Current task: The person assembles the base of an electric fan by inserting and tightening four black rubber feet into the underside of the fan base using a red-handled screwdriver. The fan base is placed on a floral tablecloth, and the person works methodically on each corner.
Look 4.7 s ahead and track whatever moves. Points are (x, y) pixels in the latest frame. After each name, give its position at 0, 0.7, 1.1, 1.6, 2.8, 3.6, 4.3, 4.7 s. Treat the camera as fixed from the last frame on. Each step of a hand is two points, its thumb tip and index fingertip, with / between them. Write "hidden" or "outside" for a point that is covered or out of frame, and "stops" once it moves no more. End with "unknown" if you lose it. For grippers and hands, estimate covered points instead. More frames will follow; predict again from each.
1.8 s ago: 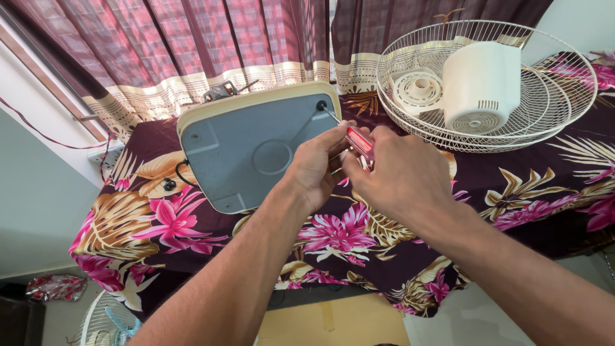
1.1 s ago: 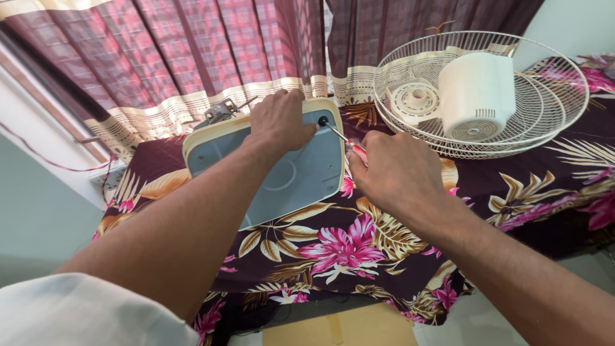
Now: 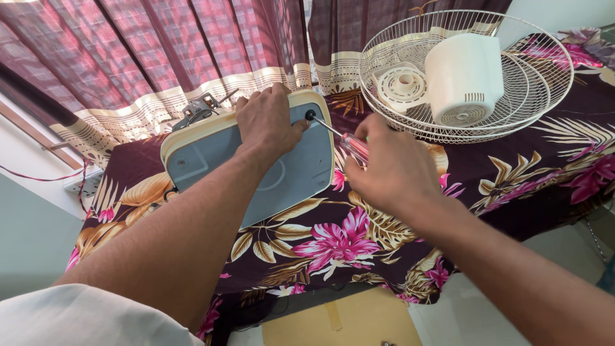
red-handled screwdriver: (347, 140) (347, 144) (347, 147) (346, 139) (343, 142) (344, 143) (356, 143) (371, 140)
left hand: (309, 128)/(285, 99) (305, 131)/(285, 99) (305, 130)/(286, 96) (307, 127)/(288, 96) (307, 129)/(285, 98) (306, 129)/(286, 98) (306, 113)/(292, 72) (360, 146)/(355, 137)
right hand: (352, 158)/(365, 135) (354, 140)/(342, 155) (352, 164)/(363, 145) (348, 137)/(343, 150) (346, 142)/(342, 163) (345, 135)/(339, 153) (359, 138)/(349, 158) (370, 142)/(366, 151)

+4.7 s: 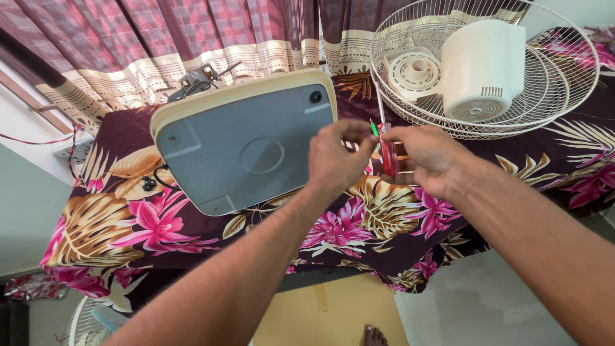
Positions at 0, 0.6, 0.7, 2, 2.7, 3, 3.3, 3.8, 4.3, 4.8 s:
red-handled screwdriver: (385, 133) (376, 146) (375, 148) (379, 163) stops
black rubber foot with screw: (149, 184) (149, 184) (149, 184) (149, 184) (149, 184) (149, 184) (149, 184) (149, 184) (149, 184) (151, 196)
left hand: (373, 138)/(368, 128) (384, 167)/(369, 153) (383, 167)/(369, 155) (359, 158)/(357, 156) (267, 182)/(270, 178) (206, 189)/(212, 190) (160, 194)/(167, 192) (127, 203)/(132, 201) (160, 208)/(141, 183) (161, 208)/(152, 186)
right hand: (384, 135)/(378, 144) (383, 158)/(378, 158) (384, 156)/(380, 158) (372, 145)/(368, 148) (289, 168)/(287, 170) (230, 183)/(233, 188) (190, 190)/(193, 197) (143, 211)/(148, 209) (165, 205)/(171, 185) (160, 208)/(166, 180)

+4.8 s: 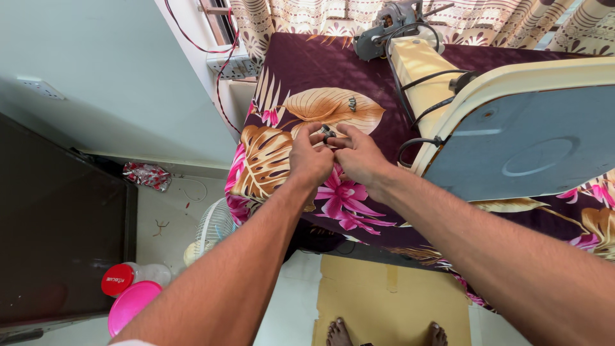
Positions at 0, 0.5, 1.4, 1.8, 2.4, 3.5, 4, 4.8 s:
black rubber foot with screw: (329, 139) (320, 147) (391, 183) (460, 174) (503, 139) (493, 115) (486, 119) (482, 113)
left hand: (327, 154)/(317, 126) (320, 154)/(315, 134) (389, 189)/(374, 158) (459, 181)/(442, 138) (491, 141)/(474, 60) (469, 119)/(473, 71) (460, 119)/(466, 76) (457, 116)/(459, 73)
right hand: (337, 156)/(340, 124) (334, 166)/(332, 132) (412, 192)/(399, 178) (468, 184)/(464, 169) (518, 141)/(505, 135) (506, 124)/(498, 115) (498, 126)/(494, 116) (499, 123)/(507, 116)

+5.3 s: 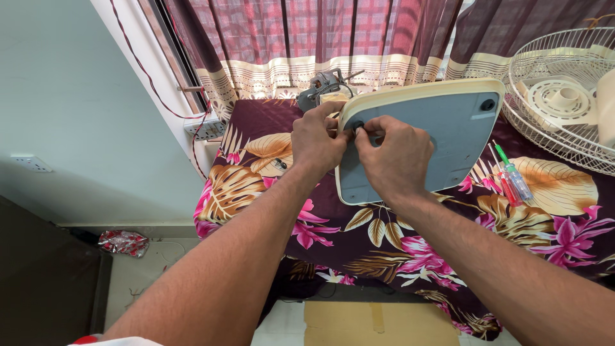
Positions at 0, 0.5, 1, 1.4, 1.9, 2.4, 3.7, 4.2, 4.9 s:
right hand: (359, 130)/(367, 128) (361, 128)/(367, 131) (361, 121)/(368, 136) (362, 121)/(368, 128) (358, 129)/(365, 130) (362, 120)/(360, 142) (361, 134)/(370, 133) (360, 127)/(355, 136) (358, 130)/(364, 128)

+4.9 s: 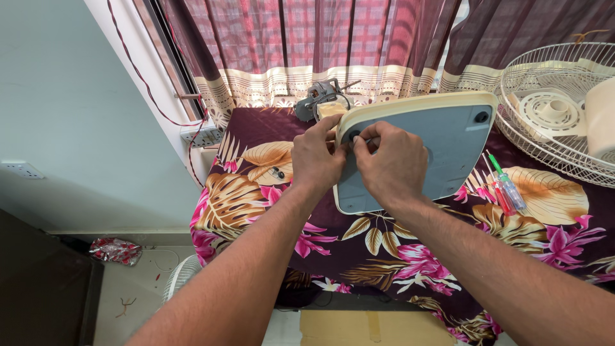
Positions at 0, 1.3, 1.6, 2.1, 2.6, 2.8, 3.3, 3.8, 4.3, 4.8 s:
left hand: (346, 144)/(343, 115) (343, 148)/(340, 118) (345, 145)/(340, 117) (345, 147)/(340, 119) (346, 147)/(341, 118) (353, 144)/(338, 113) (399, 145)/(392, 136) (432, 149)/(427, 145) (480, 151)/(476, 155) (475, 157)/(479, 181)
right hand: (357, 140)/(363, 138) (358, 143)/(366, 143) (352, 140)/(359, 137) (356, 138)/(356, 146) (361, 137)/(360, 147) (371, 137)/(367, 145) (404, 145)/(401, 156) (442, 153)/(437, 160) (486, 157)/(477, 162) (513, 161)/(500, 174)

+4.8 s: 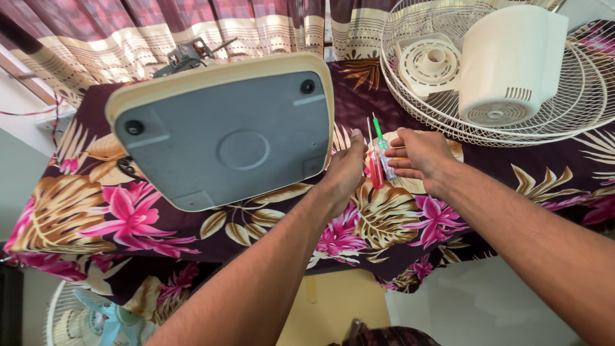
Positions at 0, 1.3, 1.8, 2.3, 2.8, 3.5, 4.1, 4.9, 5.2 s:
red-handled screwdriver: (374, 157) (377, 147) (366, 141) (346, 130) (209, 212) (122, 259) (122, 253) (97, 256) (80, 257)
left hand: (355, 131)/(371, 155) (377, 167)/(364, 145) (369, 162)/(365, 136) (333, 161)/(332, 144) (216, 156)/(243, 153) (153, 196)/(165, 188) (154, 192)/(167, 183) (146, 194)/(167, 202) (144, 199)/(174, 196)
right hand: (400, 130)/(391, 145) (375, 152)/(378, 145) (367, 141)/(366, 155) (354, 122)/(341, 147) (239, 188)/(234, 212) (146, 232)/(159, 271) (131, 239)/(162, 264) (146, 213)/(128, 249) (119, 279)/(180, 278)

